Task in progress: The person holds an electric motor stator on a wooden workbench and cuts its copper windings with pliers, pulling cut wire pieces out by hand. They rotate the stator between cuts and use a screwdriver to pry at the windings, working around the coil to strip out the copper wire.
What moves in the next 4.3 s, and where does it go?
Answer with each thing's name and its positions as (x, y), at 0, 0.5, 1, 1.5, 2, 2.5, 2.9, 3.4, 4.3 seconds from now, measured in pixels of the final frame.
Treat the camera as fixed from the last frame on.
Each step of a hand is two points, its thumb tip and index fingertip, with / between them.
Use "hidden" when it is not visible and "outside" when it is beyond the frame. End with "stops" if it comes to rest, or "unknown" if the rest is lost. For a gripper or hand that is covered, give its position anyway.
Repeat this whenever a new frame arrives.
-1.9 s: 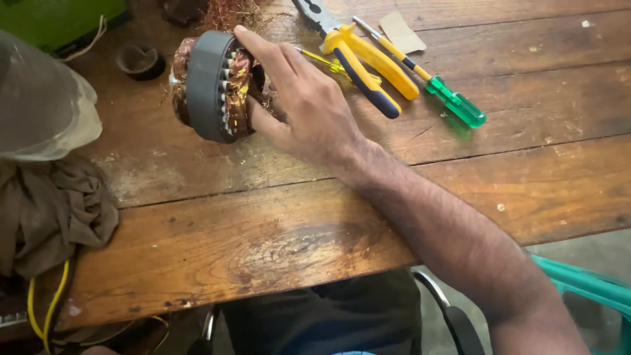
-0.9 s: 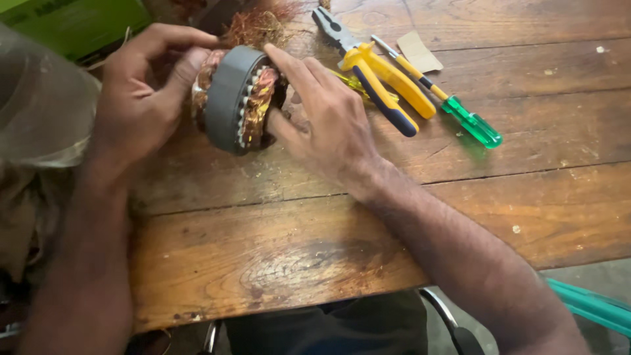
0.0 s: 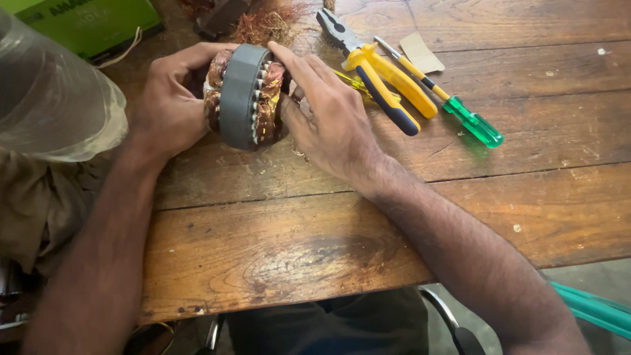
grey motor stator with copper windings: (245, 97) (253, 99) (250, 101) (259, 96) (256, 93) (254, 93) (246, 93) (252, 92) (265, 95)
left hand: (262, 91)/(259, 41) (265, 86)/(265, 46) (207, 64)/(215, 43) (275, 128)/(255, 50) (268, 108)/(261, 37) (268, 110)/(263, 44) (263, 97)/(253, 53) (262, 92)/(253, 46) (272, 91)/(244, 65)
right hand: (284, 100)/(278, 37) (287, 94)/(285, 52) (285, 93)/(283, 62) (280, 120)/(286, 50) (296, 150)/(292, 93) (292, 136)/(283, 118) (283, 127)/(283, 116) (284, 131)/(282, 122) (291, 168)/(285, 135)

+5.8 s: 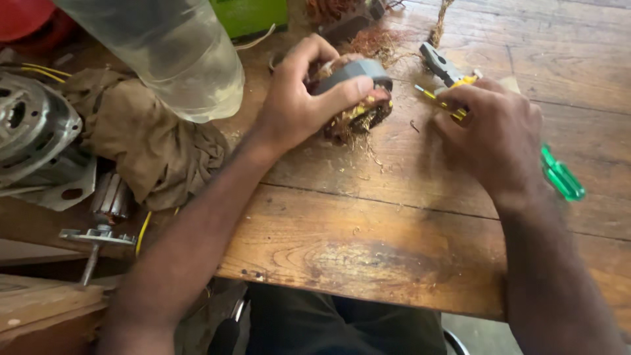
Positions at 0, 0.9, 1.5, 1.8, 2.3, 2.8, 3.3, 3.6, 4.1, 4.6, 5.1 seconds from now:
yellow and blue pliers: (463, 84) (477, 83) (476, 89) stops
small yellow tester screwdriver: (451, 107) (473, 119) (419, 142) (418, 146) (415, 145) (387, 125) (383, 126) (381, 126) (372, 128) (368, 128) (396, 156)
green-handled screwdriver: (550, 161) (554, 103) (559, 122) stops
left hand: (371, 82)/(347, 69) (384, 86)/(372, 62) (385, 89)/(364, 83) (383, 87)/(361, 82) (380, 89)/(355, 84) (379, 83)/(357, 79) (373, 85)/(357, 75) (368, 87)/(357, 76) (349, 80)/(346, 81) (341, 75)/(345, 78) (373, 94)/(364, 65)
right hand: (439, 109)/(439, 95) (444, 113)/(450, 106) (396, 136)/(401, 129) (395, 136)/(400, 132) (392, 134)/(395, 130) (394, 130)/(399, 132) (391, 129)/(396, 137) (391, 130)/(389, 141) (385, 132)/(382, 155) (379, 135)/(378, 153) (387, 134)/(381, 144)

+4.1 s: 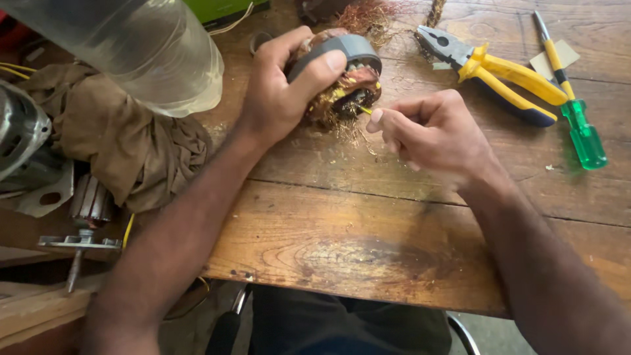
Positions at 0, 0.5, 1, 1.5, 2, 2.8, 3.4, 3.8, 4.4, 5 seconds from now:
grey motor stator with copper windings: (337, 75) (335, 73) (349, 80) (368, 94) (344, 78) (331, 82) (336, 89) (352, 97) (362, 97) (367, 98)
small yellow tester screwdriver: (368, 111) (363, 112) (393, 141) (381, 154) (390, 144) (380, 126) (383, 134) (409, 138) (404, 139) (389, 145)
left hand: (338, 61)/(337, 62) (329, 55)/(336, 58) (365, 75)/(356, 43) (402, 107)/(374, 47) (371, 77)/(356, 47) (337, 64)/(344, 62) (331, 62)/(343, 69) (370, 94)/(363, 86) (390, 97)/(364, 93) (397, 95)/(357, 100)
right hand: (382, 116)/(379, 140) (375, 119)/(374, 138) (384, 118)/(377, 128) (377, 121)/(371, 125) (369, 116)/(365, 121) (357, 121)/(361, 113) (356, 135)/(362, 123) (384, 140)/(399, 133) (378, 131)/(391, 126) (376, 136)/(397, 143)

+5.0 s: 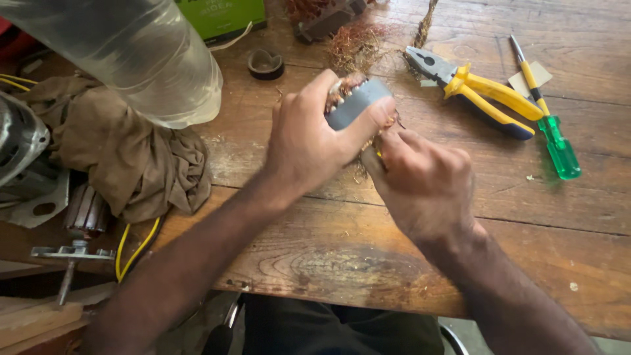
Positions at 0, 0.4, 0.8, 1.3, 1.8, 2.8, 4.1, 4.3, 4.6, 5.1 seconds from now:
grey motor stator with copper windings: (359, 110) (349, 112) (347, 114) (318, 86) (303, 76) (312, 84) (302, 79) stops
yellow and blue pliers: (460, 83) (460, 83) (461, 82) (445, 68) (406, 119) (358, 140) (355, 152) (355, 155) (355, 156) (381, 138)
small yellow tester screwdriver: (380, 155) (430, 121) (433, 153) stops
left hand: (387, 108)/(349, 112) (368, 108)/(358, 99) (361, 116)/(354, 107) (329, 71)/(321, 69) (295, 42)/(294, 71) (329, 81)/(307, 40) (306, 60)/(295, 75) (307, 58)/(296, 78) (297, 42)/(295, 75) (312, 59)/(300, 81)
right hand: (367, 147)/(387, 153) (436, 135)/(450, 129) (469, 105)/(487, 86) (449, 95)/(470, 77) (412, 154)/(409, 159) (383, 159)/(359, 173) (346, 188)/(357, 193) (353, 191)/(360, 188) (356, 188)/(368, 175) (400, 165)/(387, 174)

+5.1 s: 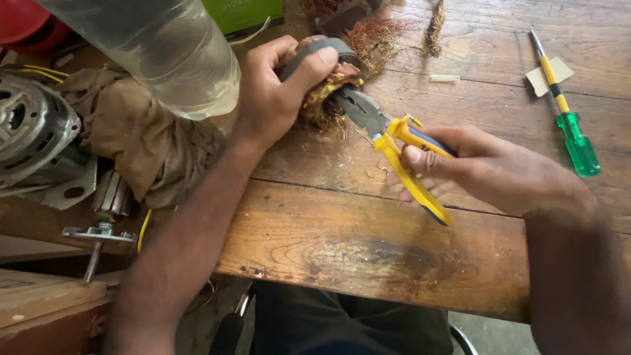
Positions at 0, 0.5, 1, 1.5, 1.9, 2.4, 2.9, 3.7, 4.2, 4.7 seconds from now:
grey motor stator with copper windings: (321, 77) (327, 81) (329, 85) (333, 84) (339, 90) (338, 89) (339, 92) (342, 99) (341, 102) (338, 104)
yellow and blue pliers: (393, 134) (374, 139) (370, 144) (378, 142) (449, 141) (479, 87) stops
left hand: (327, 55)/(315, 77) (341, 67)/(311, 85) (343, 76)/(333, 58) (343, 74)/(340, 58) (350, 85)/(349, 61) (354, 83)/(346, 63) (356, 91)/(340, 66) (361, 105)/(333, 79) (351, 114)/(336, 59) (345, 111)/(344, 71)
right hand: (412, 162)/(399, 172) (399, 148)/(376, 168) (361, 185)/(370, 177) (384, 178)/(389, 177) (482, 163)/(461, 153) (507, 68)/(511, 67) (346, 151)/(367, 119) (348, 143)/(361, 114) (337, 151)/(361, 128) (335, 154)/(358, 133)

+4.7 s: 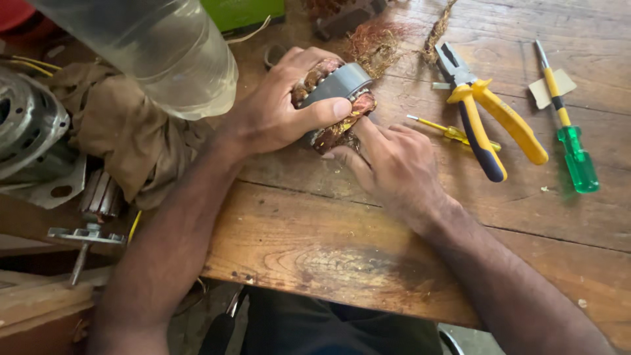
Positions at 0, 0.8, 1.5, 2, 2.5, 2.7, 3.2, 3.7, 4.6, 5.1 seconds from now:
grey motor stator with copper windings: (335, 104) (336, 94) (338, 86) (345, 88) (342, 81) (341, 81) (340, 82) (339, 82) (341, 84) (335, 86)
left hand: (342, 112)/(342, 71) (351, 97)/(356, 72) (352, 76)/(367, 60) (353, 84)/(359, 75) (355, 73)/(355, 61) (354, 74)/(350, 59) (348, 78)/(344, 61) (351, 79)/(346, 66) (354, 77)/(366, 67) (343, 82)/(352, 70)
right hand: (330, 155)/(355, 134) (331, 149)/(360, 136) (324, 141)/(357, 114) (324, 146)/(347, 117) (329, 141)/(357, 113) (330, 138)/(359, 109) (327, 137)/(353, 107) (323, 140)/(353, 122) (326, 142)/(358, 97) (326, 141)/(351, 107)

